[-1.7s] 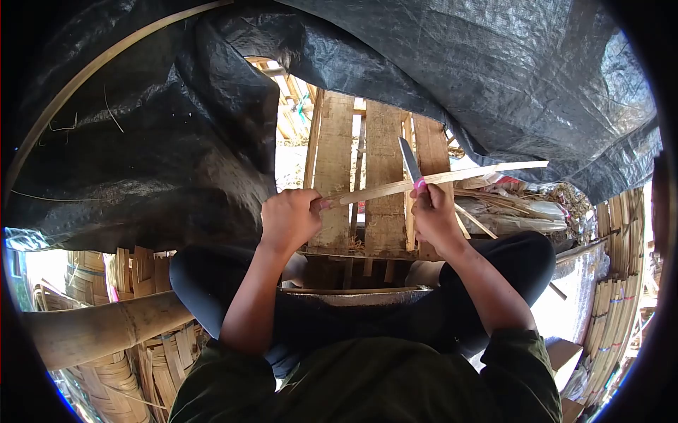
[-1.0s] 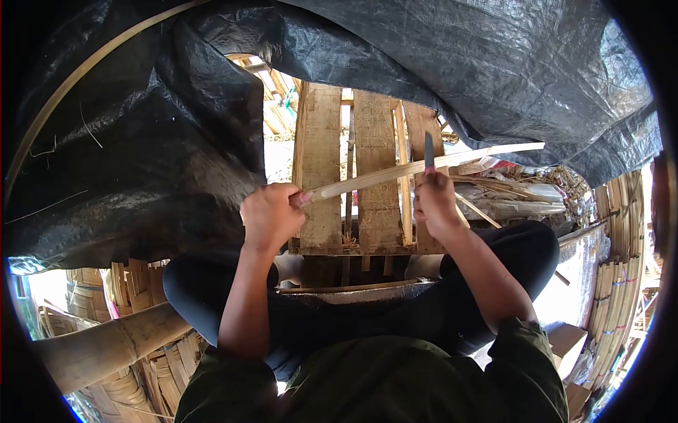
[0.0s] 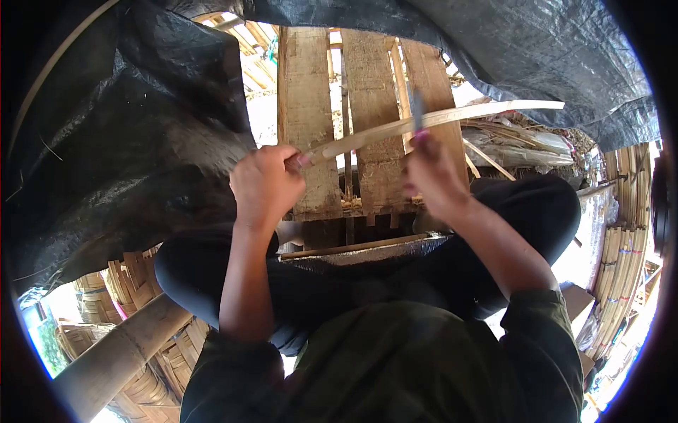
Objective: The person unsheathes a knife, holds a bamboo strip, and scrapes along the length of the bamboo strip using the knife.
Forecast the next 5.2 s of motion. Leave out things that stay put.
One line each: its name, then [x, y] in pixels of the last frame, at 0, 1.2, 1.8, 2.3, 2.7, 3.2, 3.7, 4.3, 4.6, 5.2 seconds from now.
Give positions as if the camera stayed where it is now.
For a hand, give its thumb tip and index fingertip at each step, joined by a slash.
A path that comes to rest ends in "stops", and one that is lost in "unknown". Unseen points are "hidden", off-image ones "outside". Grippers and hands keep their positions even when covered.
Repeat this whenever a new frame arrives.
knife with pink handle: [420, 131] [411, 96] [433, 87] [422, 84] [409, 66] [396, 77] [381, 93] [375, 83] [348, 111] [377, 82]
pale bamboo strip: [420, 122] [398, 115] [390, 116] [417, 58] [416, 61] [406, 59] [396, 68] stops
left hand: [297, 157]/[293, 158] [204, 168]/[193, 173] [190, 278]/[189, 287] [290, 160]/[276, 177] [303, 150]/[293, 158] [298, 151]/[289, 159] [297, 153]/[290, 159] [289, 148]/[284, 151] stops
right hand: [418, 132]/[412, 145] [413, 111]/[409, 117] [438, 98]/[435, 115] [423, 95]/[422, 108] [418, 70]/[416, 77] [397, 84]/[399, 103] [386, 90]/[391, 107] [385, 86]/[386, 106] [371, 101]/[375, 122] [380, 81]/[384, 101]

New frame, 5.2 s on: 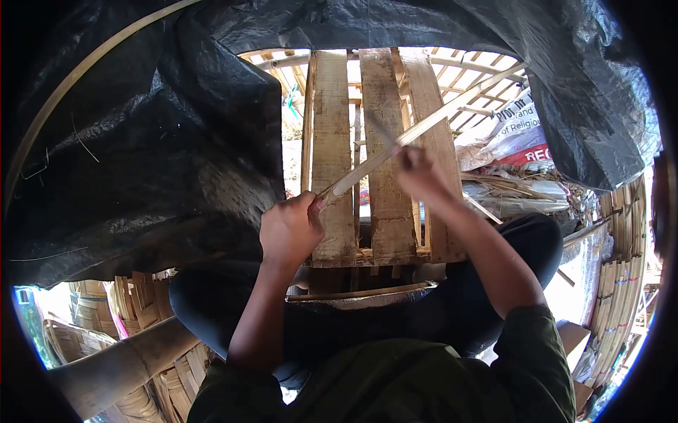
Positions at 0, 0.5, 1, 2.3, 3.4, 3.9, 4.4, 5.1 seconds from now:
knife with pink handle: [395, 147] [400, 142] [384, 151] [388, 158] [399, 152] [392, 161] [422, 135] [431, 127]
right hand: [398, 147]/[399, 164] [400, 147]/[398, 164] [408, 144]/[403, 161] [397, 153]/[398, 167] [402, 152]/[402, 169] [403, 160]/[401, 172] [414, 145]/[413, 160] [429, 137]/[424, 155]

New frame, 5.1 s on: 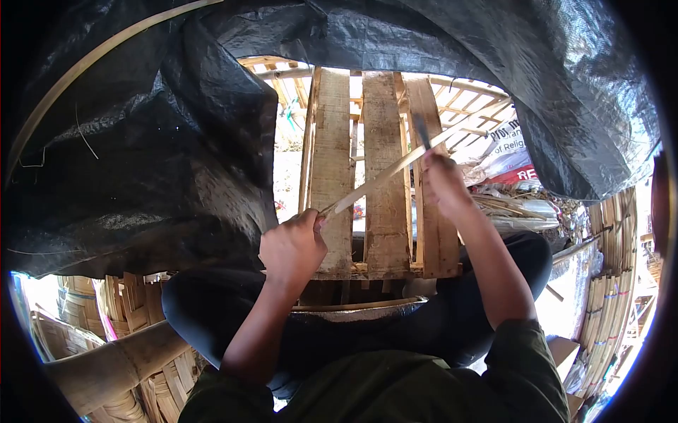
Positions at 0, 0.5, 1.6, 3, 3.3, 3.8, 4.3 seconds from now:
knife with pink handle: [427, 146] [396, 173] [409, 162] [385, 175] [371, 188] [417, 152] [412, 151]
pale bamboo strip: [413, 155] [413, 153] [426, 164] [411, 152] stops
left hand: [318, 220]/[312, 226] [319, 218]/[313, 222] [326, 239]/[326, 233] [319, 226]/[322, 215] [320, 223]/[322, 213] [320, 222]/[320, 218] [319, 220]/[317, 220]
right hand: [425, 156]/[419, 174] [407, 168]/[404, 186] [400, 165]/[404, 185] [385, 180]/[389, 201] [380, 182]/[383, 200] [416, 149]/[416, 175] [415, 157]/[409, 177]

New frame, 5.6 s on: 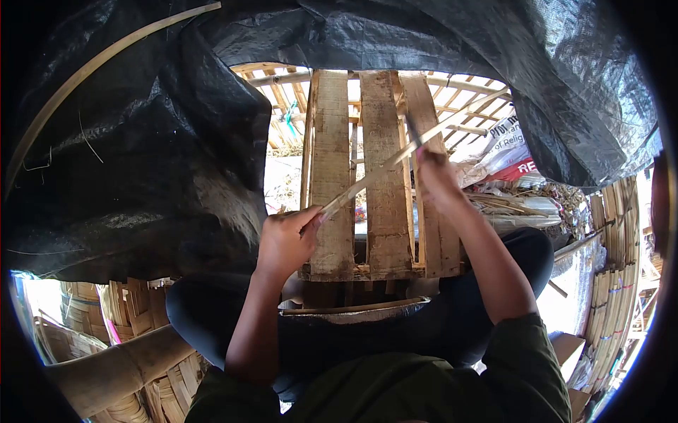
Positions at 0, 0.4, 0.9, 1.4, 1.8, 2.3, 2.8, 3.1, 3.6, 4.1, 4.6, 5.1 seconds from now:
knife with pink handle: [418, 146] [431, 135] [385, 172] [440, 133] [425, 145] [385, 171] [424, 140] [416, 145] [416, 147] [379, 179] [394, 165] [376, 180]
right hand: [417, 152]/[414, 174] [423, 147]/[417, 169] [395, 168]/[393, 191] [426, 144]/[418, 163] [413, 152]/[409, 172] [394, 169]/[392, 186] [411, 152]/[407, 171] [412, 157]/[408, 170] [412, 155]/[409, 174] [384, 178]/[383, 197] [396, 166]/[395, 186] [383, 179]/[381, 199]

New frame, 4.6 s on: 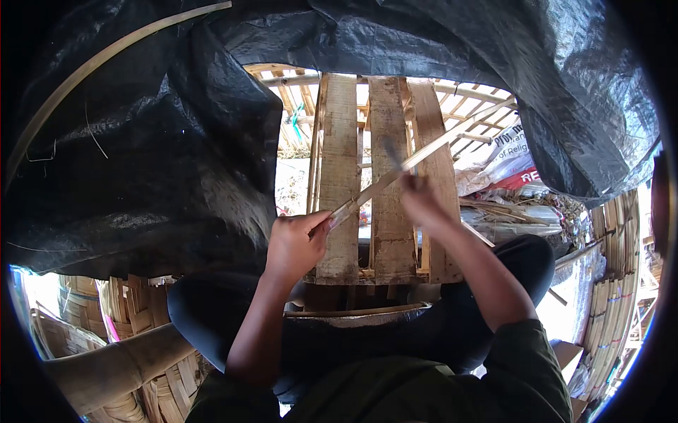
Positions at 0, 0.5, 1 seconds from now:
knife with pink handle: [402, 171] [384, 186] [422, 162]
right hand: [404, 172]/[402, 192] [391, 185]/[388, 205] [409, 172]/[408, 190]

